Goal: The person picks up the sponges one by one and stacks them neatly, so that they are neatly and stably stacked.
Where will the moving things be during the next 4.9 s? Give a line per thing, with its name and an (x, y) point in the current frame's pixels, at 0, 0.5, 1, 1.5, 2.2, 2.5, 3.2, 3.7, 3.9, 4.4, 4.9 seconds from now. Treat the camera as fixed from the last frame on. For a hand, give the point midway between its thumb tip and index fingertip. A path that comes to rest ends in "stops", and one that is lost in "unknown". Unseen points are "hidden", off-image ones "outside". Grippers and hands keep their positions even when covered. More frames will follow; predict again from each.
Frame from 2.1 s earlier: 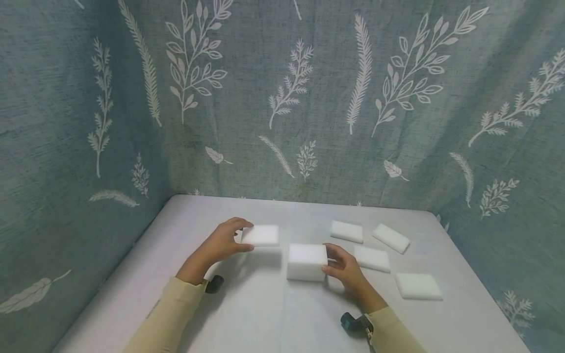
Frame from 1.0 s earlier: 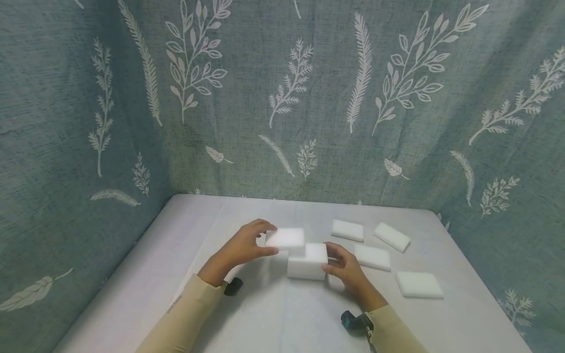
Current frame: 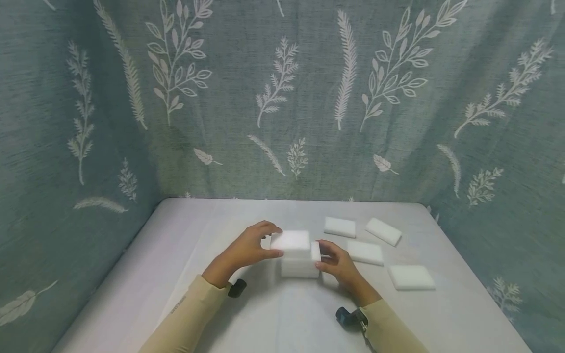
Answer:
white rectangular sponge: (290, 241) (298, 245) stops
left hand: (276, 242) (283, 245) stops

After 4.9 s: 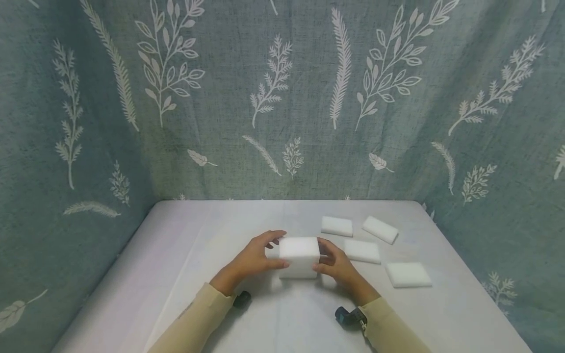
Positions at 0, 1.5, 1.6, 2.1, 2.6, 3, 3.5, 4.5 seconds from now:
white rectangular sponge: (362, 251) (362, 251) (362, 251) (361, 251) (350, 241) (335, 231) (320, 235) (302, 241)
right hand: (305, 251) (354, 248) (354, 251) (357, 255) (348, 243) (331, 236) (317, 239) (299, 243)

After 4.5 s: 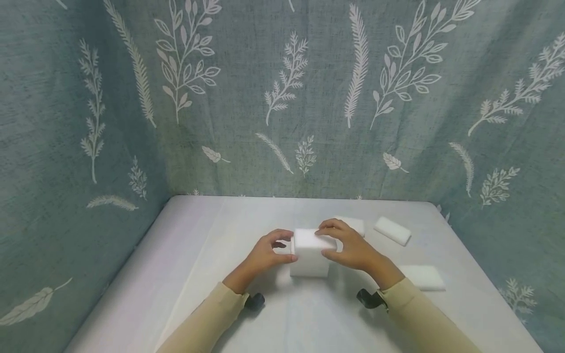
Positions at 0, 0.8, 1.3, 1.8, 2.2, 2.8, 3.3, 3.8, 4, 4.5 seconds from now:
right hand: (311, 242) (307, 243) (308, 244) (308, 245) (308, 244) (317, 242) (335, 245) (358, 254) (369, 257) (389, 265)

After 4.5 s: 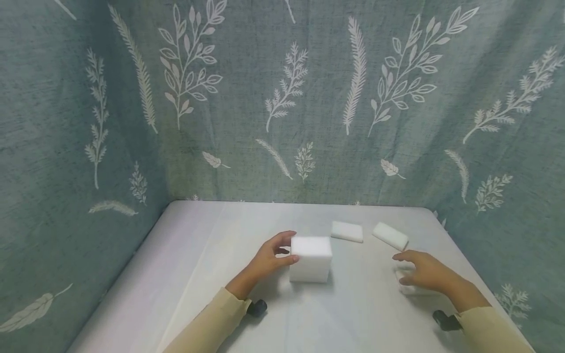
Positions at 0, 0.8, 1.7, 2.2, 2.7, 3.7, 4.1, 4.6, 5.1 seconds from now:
white rectangular sponge: (415, 284) (418, 282) (399, 266) (388, 255) (378, 250) (356, 236) (347, 237) (335, 237) (321, 239)
right hand: (388, 269) (407, 281) (390, 264) (375, 252) (364, 246) (340, 236) (328, 238) (317, 238) (306, 240)

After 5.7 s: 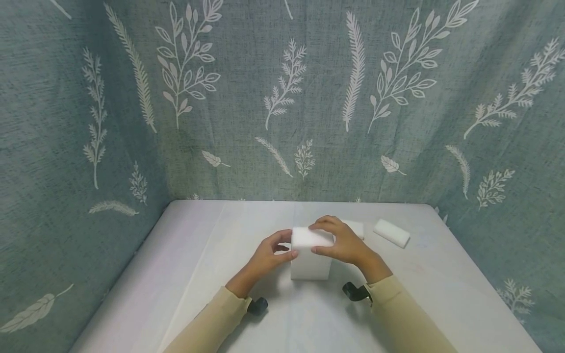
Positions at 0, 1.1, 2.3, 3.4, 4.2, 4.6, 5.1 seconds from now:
right hand: (302, 238) (302, 241) (303, 239) (327, 242) (343, 237) (345, 235) (340, 229)

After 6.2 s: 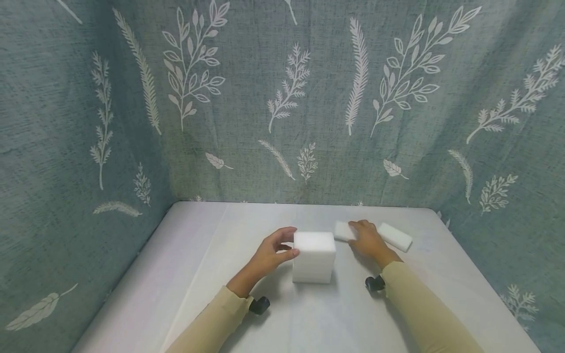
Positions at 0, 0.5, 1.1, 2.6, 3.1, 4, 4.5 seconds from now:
white rectangular sponge: (349, 231) (348, 232) (338, 221) (322, 232) (317, 234) stops
right hand: (342, 231) (342, 230) (332, 221) (313, 231) (308, 233) stops

